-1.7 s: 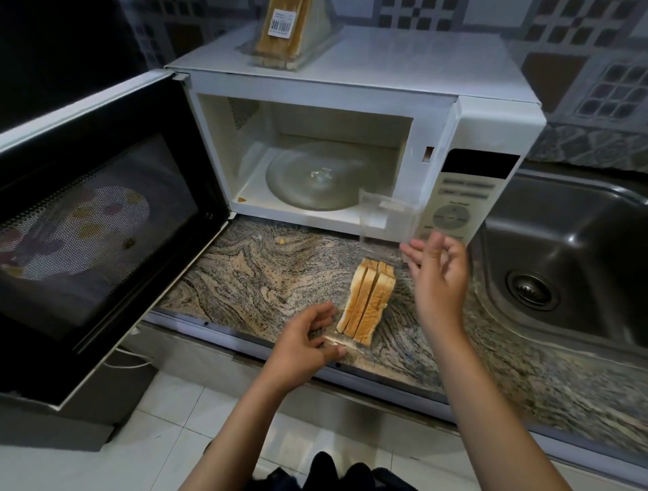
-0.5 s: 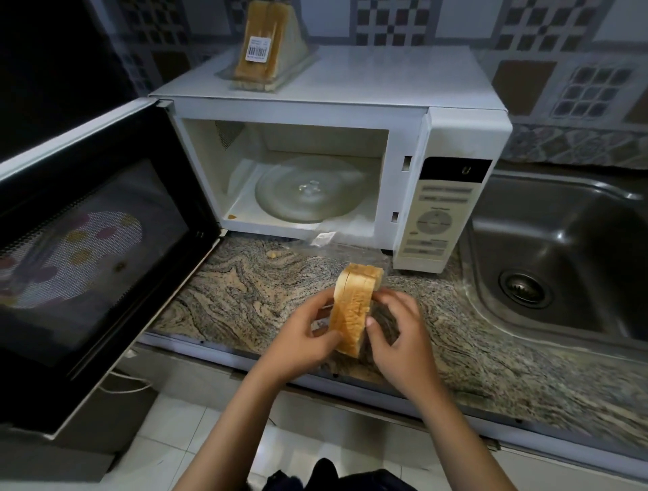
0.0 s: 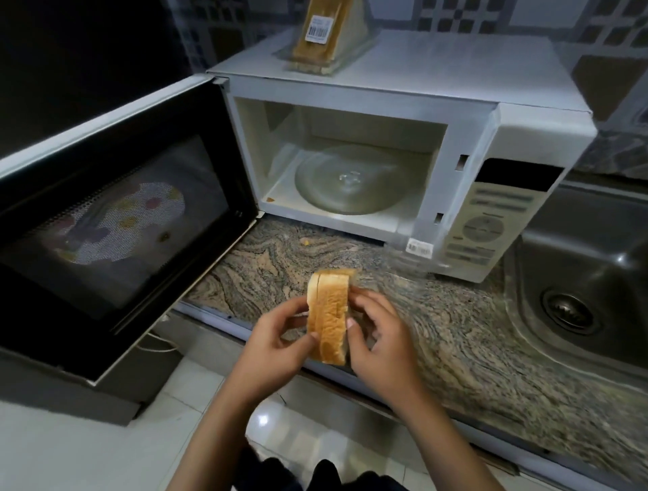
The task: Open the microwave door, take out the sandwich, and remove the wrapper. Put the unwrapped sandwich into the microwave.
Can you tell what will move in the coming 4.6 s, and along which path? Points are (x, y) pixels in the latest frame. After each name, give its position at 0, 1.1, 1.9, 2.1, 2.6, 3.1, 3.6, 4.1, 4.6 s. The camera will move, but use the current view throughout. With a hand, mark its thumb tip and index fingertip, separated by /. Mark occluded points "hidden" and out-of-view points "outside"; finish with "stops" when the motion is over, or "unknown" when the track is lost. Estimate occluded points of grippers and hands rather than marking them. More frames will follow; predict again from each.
triangular sandwich: (330, 315) (364, 177) (376, 178) (376, 183) stops
clear plastic sandwich container: (407, 273) (407, 273) (407, 273) (407, 273) (407, 273) (392, 299) (387, 323) (385, 318) (385, 314)
left hand: (318, 335)/(331, 301) (351, 187)/(356, 169) (361, 191)/(371, 171) (349, 193)/(355, 167) (337, 225)/(338, 208) (362, 314)/(355, 291) (347, 341)/(355, 343) (361, 345)/(358, 343) (361, 344)/(353, 343)
right hand: (348, 317)/(342, 291) (368, 186)/(374, 163) (370, 202)/(383, 174) (356, 205)/(376, 179) (307, 218)/(333, 188) (413, 270)/(416, 248) (394, 358)/(393, 364) (397, 354)/(406, 345) (395, 349)/(401, 340)

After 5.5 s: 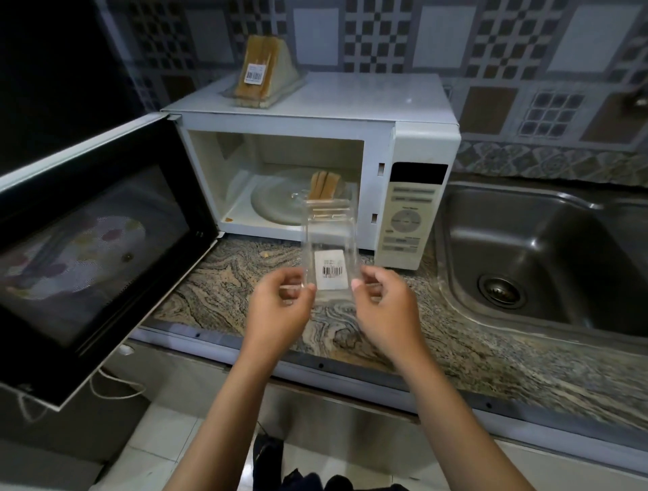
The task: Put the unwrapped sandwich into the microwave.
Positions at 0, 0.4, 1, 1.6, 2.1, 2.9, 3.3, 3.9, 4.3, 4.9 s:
clear plastic sandwich container: (330, 251) (345, 117) (368, 74) stops
triangular sandwich: (261, 69) (261, 69) (261, 69) (261, 69) (261, 72) (259, 97) (295, 247) (328, 290) stops
clear plastic sandwich container: (263, 72) (263, 72) (263, 72) (263, 72) (263, 76) (260, 101) (296, 249) (329, 292) stops
left hand: (311, 284)/(308, 274) (320, 145)/(313, 130) (347, 89)/(349, 94) (273, 77)/(272, 67) (236, 81)/(235, 87) (241, 138)/(229, 108) (282, 293)/(265, 260) (297, 320)/(295, 298) (291, 329)/(296, 301) (298, 331)/(296, 304)
right hand: (354, 280)/(357, 263) (365, 161)/(377, 127) (377, 95)/(389, 90) (349, 60)/(358, 35) (258, 85)/(280, 65) (277, 140)/(284, 81) (305, 290)/(311, 246) (320, 335)/(319, 305) (308, 331)/(309, 329) (316, 328)/(314, 330)

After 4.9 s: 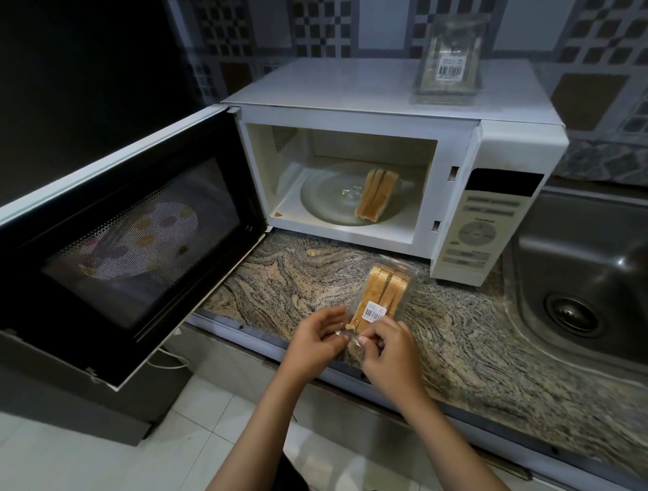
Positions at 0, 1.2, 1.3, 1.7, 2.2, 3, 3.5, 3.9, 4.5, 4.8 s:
triangular sandwich: (380, 300) (380, 300) (380, 300) (381, 303) (371, 309) (300, 270) (309, 196) (319, 179) (331, 182) (329, 185)
clear plastic sandwich container: (380, 303) (390, 270) (394, 263) stops
left hand: (343, 340)/(342, 311) (345, 315)/(343, 292) (357, 302)/(355, 280) (377, 318)/(384, 290) (365, 316)/(369, 295) (289, 282)/(291, 255) (304, 210)/(304, 185) (322, 188)/(316, 169) (320, 199)/(325, 177) (314, 201)/(315, 180)
right hand: (362, 340)/(361, 345) (426, 260)/(419, 277) (415, 290)/(407, 293) (394, 306)/(393, 295) (385, 302)/(387, 295) (316, 270)/(316, 253) (321, 203)/(324, 189) (328, 186)/(325, 172) (326, 196)/(327, 179) (319, 207)/(320, 197)

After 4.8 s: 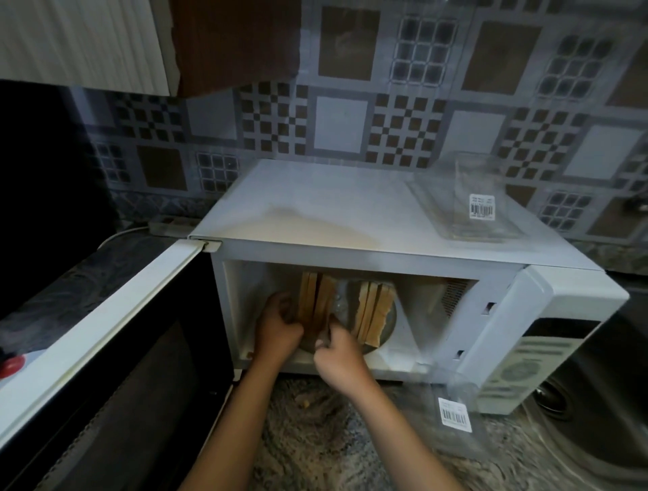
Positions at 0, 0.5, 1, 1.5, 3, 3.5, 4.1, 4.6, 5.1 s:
clear plastic sandwich container: (451, 420) (451, 420) (451, 420) (446, 490) (440, 486) (442, 489) (421, 447) (378, 264) (348, 170)
left hand: (296, 327)/(291, 296) (302, 339)/(301, 320) (379, 437)/(370, 430) outside outside outside outside (404, 362)/(347, 298) (346, 205)/(326, 183)
right hand: (316, 344)/(310, 325) (354, 394)/(362, 330) (474, 475)/(457, 416) outside outside outside outside/(469, 454) (450, 352)/(437, 285) (368, 204)/(372, 187)

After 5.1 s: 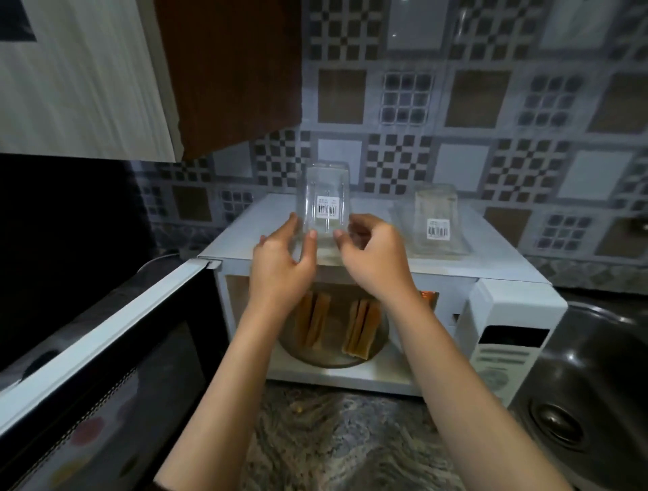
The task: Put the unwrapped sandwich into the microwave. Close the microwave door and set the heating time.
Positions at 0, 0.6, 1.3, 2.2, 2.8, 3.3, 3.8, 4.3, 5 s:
clear plastic sandwich container: (325, 201) (333, 212) (332, 207) stops
microwave door: (101, 415) (101, 415) (101, 415) (133, 427) outside (262, 426) (303, 367) (310, 348) (313, 345)
left hand: (315, 230)/(303, 213) (316, 232)/(309, 227) (224, 466)/(137, 403) unknown
right hand: (333, 228)/(340, 215) (341, 233)/(348, 222) (260, 383)/(266, 326) outside outside outside/(430, 472) (482, 373)/(485, 316) (472, 327)/(483, 279) (473, 318)/(488, 284)

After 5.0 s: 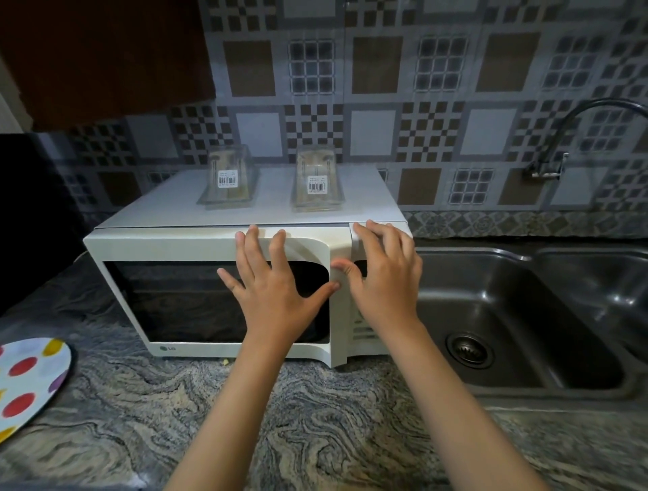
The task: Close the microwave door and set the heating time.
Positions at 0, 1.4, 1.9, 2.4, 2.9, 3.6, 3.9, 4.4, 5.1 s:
left hand: (337, 280)/(279, 234) (341, 283)/(331, 221) (341, 285)/(330, 222) (341, 286)/(332, 222) (340, 285)/(331, 222) (340, 286)/(331, 223) (340, 287)/(328, 222) (319, 345)/(293, 299) (288, 425)/(272, 390)
right hand: (334, 255)/(355, 228) (401, 290)/(412, 273) (370, 332)/(394, 303) (370, 328)/(392, 307) (370, 312)/(398, 290) (371, 309)/(396, 298) (370, 309)/(396, 289) (362, 346)/(395, 314) (349, 422)/(370, 388)

